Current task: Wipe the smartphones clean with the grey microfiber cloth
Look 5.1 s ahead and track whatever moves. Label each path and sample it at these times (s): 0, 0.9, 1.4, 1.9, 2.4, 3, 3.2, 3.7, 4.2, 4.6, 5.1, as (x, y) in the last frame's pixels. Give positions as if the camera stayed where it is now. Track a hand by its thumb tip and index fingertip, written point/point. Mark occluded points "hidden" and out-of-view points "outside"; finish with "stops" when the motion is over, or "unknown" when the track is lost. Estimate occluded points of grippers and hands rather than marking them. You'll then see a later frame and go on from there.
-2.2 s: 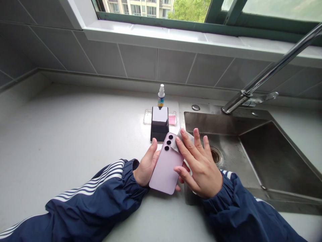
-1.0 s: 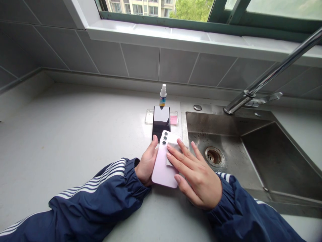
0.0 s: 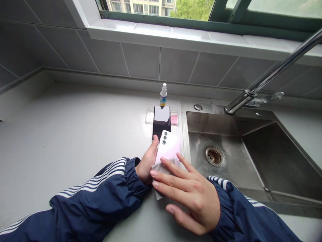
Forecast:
pink smartphone: (167, 157) (169, 154) (188, 155) (194, 151) (188, 147) (182, 150) (182, 149) (176, 141) (177, 145) (180, 148) (175, 144)
grey microfiber cloth: (164, 178) (181, 168) (205, 164) (208, 152) (210, 143) (201, 134) (188, 140) (192, 140) (191, 143) (179, 149) (193, 140)
left hand: (157, 136)/(181, 148) (158, 136)/(182, 141) (164, 138)/(179, 138) (175, 151)/(183, 148) (181, 155)/(183, 153) (179, 153)/(184, 152) (176, 147)/(180, 150) (166, 135)/(177, 141) (163, 136)/(176, 144) (166, 138)/(176, 150) (164, 136)/(174, 142)
right hand: (173, 203)/(155, 184) (183, 177)/(173, 164) (196, 170)/(197, 155) unknown

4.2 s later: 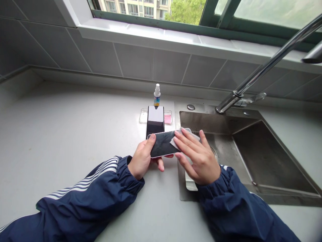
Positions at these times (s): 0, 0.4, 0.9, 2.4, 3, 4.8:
pink smartphone: (170, 143) (172, 147) (168, 143) (166, 140) (172, 151) hidden
grey microfiber cloth: (183, 141) (172, 147) (185, 138) (181, 138) (182, 144) (175, 142)
left hand: (156, 134)/(169, 143) (159, 137)/(169, 149) (157, 135)/(167, 140) (154, 133)/(165, 138) (158, 137)/(171, 152) unknown
right hand: (177, 155)/(173, 140) (164, 172)/(163, 147) (171, 159)/(171, 138) (175, 155)/(172, 136) (186, 158)/(174, 136) (168, 165)/(173, 138)

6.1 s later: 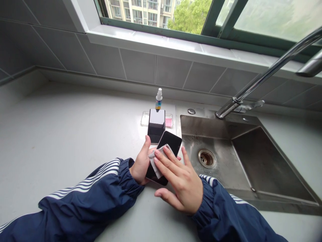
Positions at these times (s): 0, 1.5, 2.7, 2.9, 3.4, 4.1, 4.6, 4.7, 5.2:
grey microfiber cloth: (160, 160) (172, 147) (168, 157) (165, 161) (157, 173) (171, 156) (169, 157) (161, 168) (161, 164)
left hand: (150, 135)/(176, 148) (152, 138)/(179, 149) (150, 135)/(175, 143) (151, 135)/(177, 145) (148, 134)/(175, 143) (147, 134)/(172, 140) stops
right hand: (154, 193)/(154, 159) (164, 172)/(166, 145) (172, 177)/(166, 159) (171, 178)/(165, 158) (159, 201)/(153, 176) (174, 167)/(166, 158) (166, 182)/(160, 164) (161, 190)/(156, 166) (162, 190)/(155, 170)

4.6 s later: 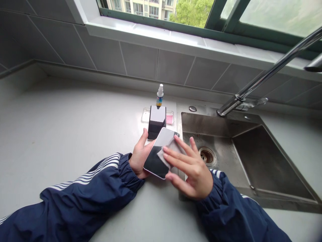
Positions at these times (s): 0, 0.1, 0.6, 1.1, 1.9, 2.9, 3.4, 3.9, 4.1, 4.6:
grey microfiber cloth: (170, 153) (161, 164) (161, 160) (167, 150) (160, 156) (170, 148) (160, 159) (165, 155) (162, 160) (158, 163)
right hand: (167, 178)/(161, 160) (162, 185)/(157, 162) (163, 185)/(155, 166) (158, 188)/(155, 158) (157, 201)/(150, 167) (165, 175)/(160, 150) (153, 204)/(147, 169) (163, 183)/(157, 160) (163, 182)/(157, 158) (158, 197)/(151, 169)

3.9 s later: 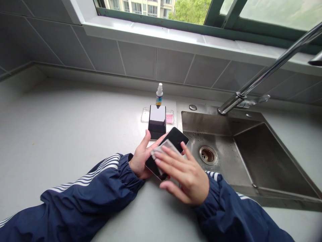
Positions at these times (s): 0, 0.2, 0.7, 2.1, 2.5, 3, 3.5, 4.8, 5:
pink smartphone: (166, 152) (166, 152) (165, 149) (169, 160) (168, 160) (167, 159) (149, 128) (137, 124) (140, 123)
grey microfiber cloth: (165, 155) (162, 160) (157, 163) (179, 141) (176, 149) (185, 144) (193, 149) (171, 134) (175, 137)
large black smartphone: (157, 122) (157, 122) (157, 122) (157, 122) (157, 122) (157, 122) (157, 122) (159, 126) (168, 138)
right hand: (163, 183)/(156, 160) (163, 182)/(157, 158) (158, 198)/(150, 170) (169, 168)/(166, 145) (177, 166)/(169, 154) (185, 143)/(192, 130) (191, 139)/(193, 140) (157, 127)/(161, 128) (168, 134)/(172, 136)

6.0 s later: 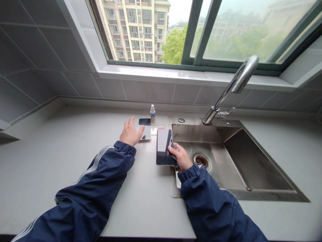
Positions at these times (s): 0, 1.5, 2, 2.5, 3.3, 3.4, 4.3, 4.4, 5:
grey microfiber cloth: (174, 147) (165, 138) (167, 146) (173, 150) (171, 156) (172, 157) (166, 157) (165, 155) (174, 141)
large black smartphone: (165, 147) (156, 149) (157, 149) (158, 151) (154, 146) (154, 146) (156, 150) (155, 148) (158, 154)
left hand: (143, 127)/(134, 118) (150, 142)/(167, 146) (150, 140)/(168, 144) (152, 141)/(171, 149) (147, 140)/(164, 143) (147, 139)/(164, 143) (153, 142)/(167, 141) (151, 141)/(166, 140) (153, 143)/(172, 149)
right hand: (167, 146)/(169, 148) (168, 146)/(160, 136) (174, 154)/(163, 144) (172, 149)/(172, 145) (173, 153)/(169, 151) (174, 151)/(172, 150) (171, 150)/(175, 147) (172, 151)/(172, 151) (168, 155)/(169, 136)

